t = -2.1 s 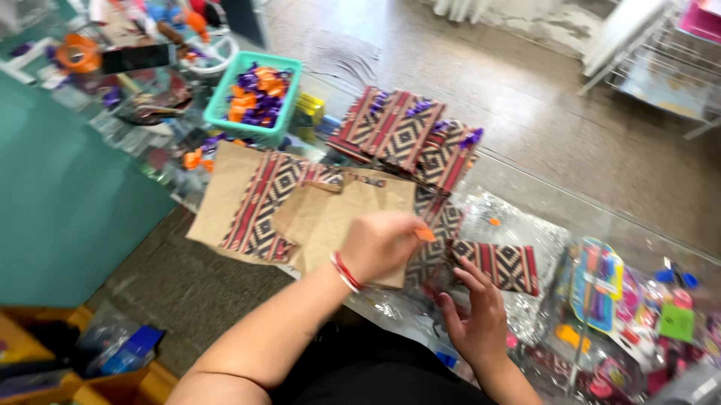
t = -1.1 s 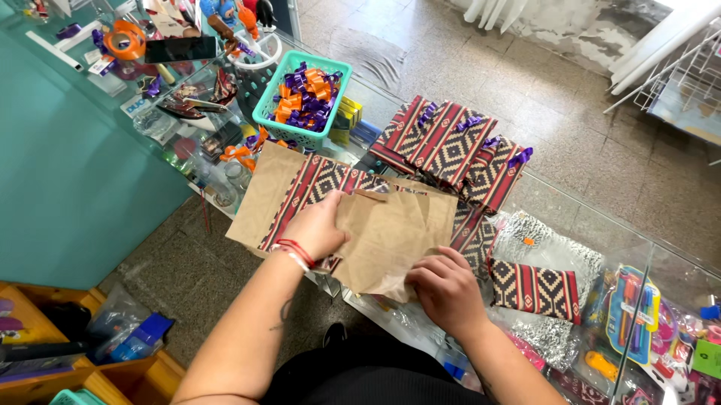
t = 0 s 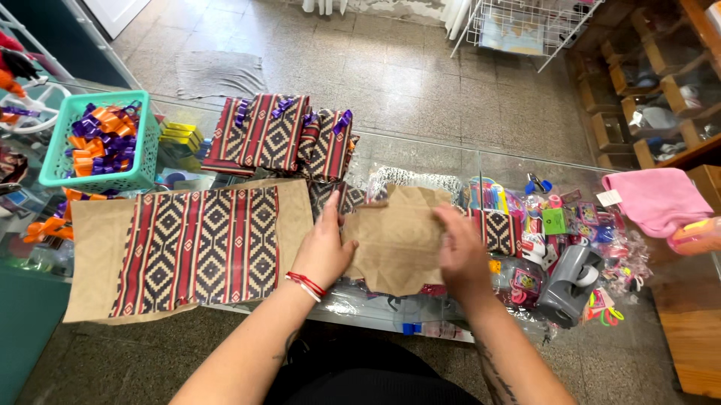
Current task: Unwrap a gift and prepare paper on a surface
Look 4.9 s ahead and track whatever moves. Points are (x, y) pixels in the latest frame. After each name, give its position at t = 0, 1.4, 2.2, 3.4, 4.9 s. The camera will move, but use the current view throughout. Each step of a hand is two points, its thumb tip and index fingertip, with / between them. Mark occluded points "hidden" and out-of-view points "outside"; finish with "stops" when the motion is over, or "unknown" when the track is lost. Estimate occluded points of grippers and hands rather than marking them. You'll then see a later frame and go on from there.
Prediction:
left hand: (354, 244)/(338, 191) (396, 236)/(368, 203) (358, 271)/(339, 254) (389, 282)/(363, 237) (399, 259)/(393, 229)
right hand: (449, 232)/(433, 215) (399, 264)/(429, 221) (402, 266)/(433, 222) (430, 295)/(445, 254) (398, 256)/(407, 227)

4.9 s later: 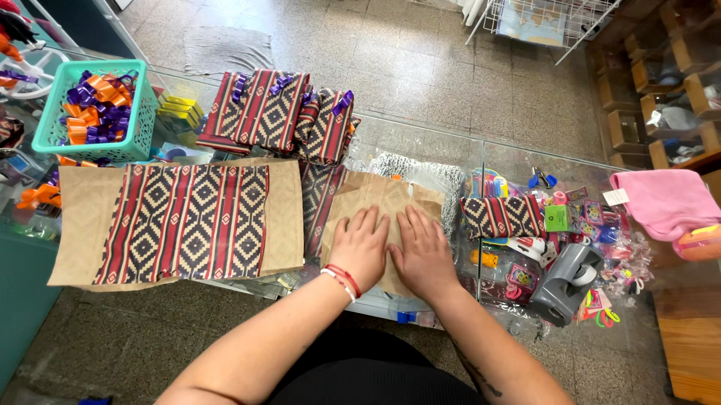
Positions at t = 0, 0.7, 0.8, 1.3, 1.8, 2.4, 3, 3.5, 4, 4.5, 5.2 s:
small gift wrapped in red and black patterned paper: (502, 217) (502, 217) (502, 217) (502, 217) (502, 217) (502, 217) (502, 217) (502, 217) (502, 217) (502, 217) (483, 221)
torn sheet of wrapping paper with brown back: (384, 231) (383, 233) (384, 233) (382, 235) (384, 237) (372, 232) (315, 221) (190, 231) (177, 232) (187, 228) (174, 232)
left hand: (390, 248)/(386, 217) (395, 238)/(377, 200) (391, 246)/(371, 206) (375, 270)/(341, 226) (344, 241)/(351, 212) (332, 239)/(331, 196) (269, 230)/(262, 181) (143, 247)/(129, 205) (204, 215)/(185, 193) (186, 203)/(160, 178) (366, 243)/(373, 191)
right hand: (389, 245)/(400, 215) (398, 240)/(413, 203) (399, 241)/(413, 204) (399, 239)/(425, 203) (405, 230)/(419, 204) (430, 220)/(430, 200) (414, 205)/(424, 173) (265, 233)/(253, 221) (203, 272)/(198, 216) (235, 268)/(233, 196) (450, 232)/(474, 216)

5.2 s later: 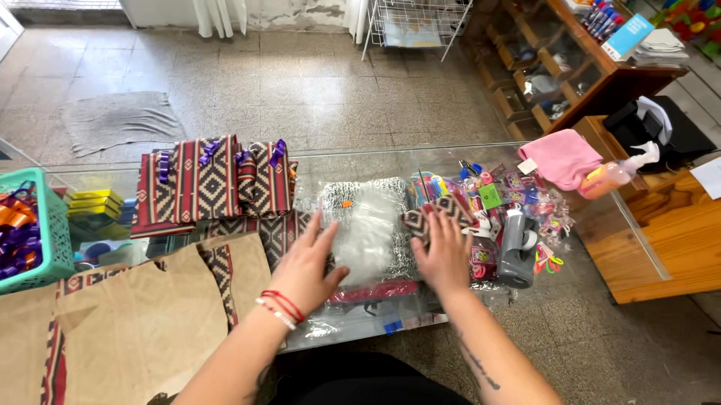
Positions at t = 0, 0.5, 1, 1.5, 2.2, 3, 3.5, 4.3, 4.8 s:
small gift wrapped in red and black patterned paper: (437, 217) (394, 239) (371, 251) (375, 249) (376, 262) (376, 262) (376, 254) (370, 248) (366, 246)
left hand: (350, 275)/(339, 225) (386, 276)/(376, 223) (348, 242)/(344, 254) (376, 273)/(368, 242) (364, 281)/(370, 252) (365, 281)/(370, 251) (387, 273)/(386, 272) (373, 283)/(335, 232) (368, 283)/(335, 234)
right hand: (416, 237)/(429, 216) (424, 265)/(419, 225) (412, 258)/(413, 233) (417, 258)/(405, 245) (409, 261)/(406, 259) (424, 264)/(420, 250) (397, 276)/(395, 251) (397, 265)/(394, 248) (385, 268)/(377, 251)

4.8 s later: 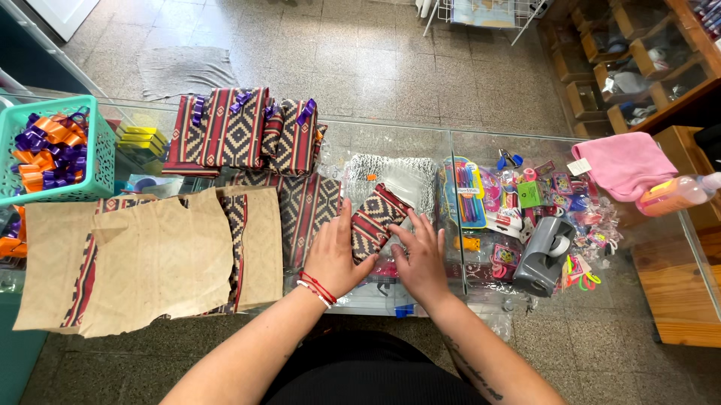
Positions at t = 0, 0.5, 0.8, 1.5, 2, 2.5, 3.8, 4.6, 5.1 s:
left hand: (373, 258)/(345, 202) (372, 259)/(344, 202) (372, 259)/(346, 202) (373, 261)/(354, 204) (373, 261)/(356, 207) (381, 251)/(379, 235) (339, 252)/(335, 203) (341, 248)/(341, 201) (344, 258)/(352, 209)
right hand: (393, 247)/(389, 228) (382, 247)/(383, 237) (384, 244)/(385, 241) (383, 250)/(385, 250) (379, 244)/(383, 244) (379, 243)/(383, 242) (360, 258)/(354, 240) (352, 252)/(353, 237) (368, 251)/(358, 249)

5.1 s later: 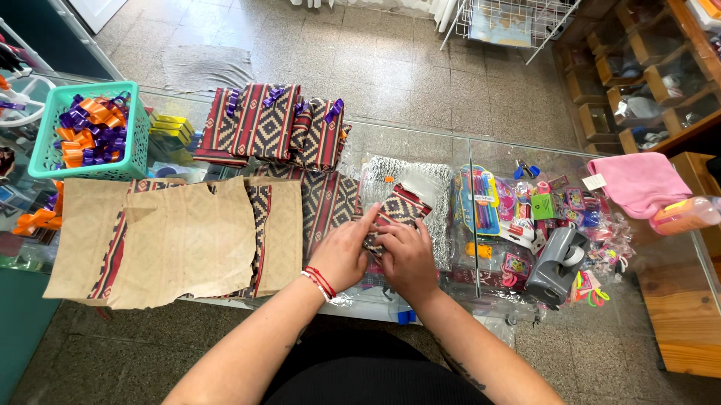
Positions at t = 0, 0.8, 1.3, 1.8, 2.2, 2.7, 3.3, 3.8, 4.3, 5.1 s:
small gift wrapped in red and black patterned paper: (394, 217) (354, 222) stops

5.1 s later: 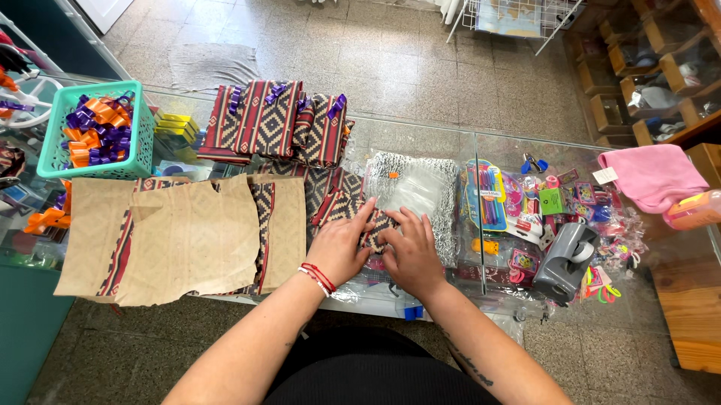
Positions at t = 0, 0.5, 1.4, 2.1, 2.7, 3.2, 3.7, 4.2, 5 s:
small gift wrapped in red and black patterned paper: (356, 218) (356, 219) (365, 229) (387, 232) (384, 234) (380, 222) stops
left hand: (369, 253)/(372, 200) (377, 255)/(371, 243) (378, 262)/(381, 204) (398, 269)/(383, 208) (396, 268)/(380, 210) (394, 256)/(372, 195) (391, 261)/(377, 200) stops
right hand: (386, 251)/(383, 245) (386, 250)/(386, 243) (400, 245)/(389, 237) (407, 246)/(412, 244) (405, 245)/(414, 245) (405, 238)/(405, 232) (404, 242)/(412, 243) (403, 244)/(412, 246) (406, 240)/(405, 242)

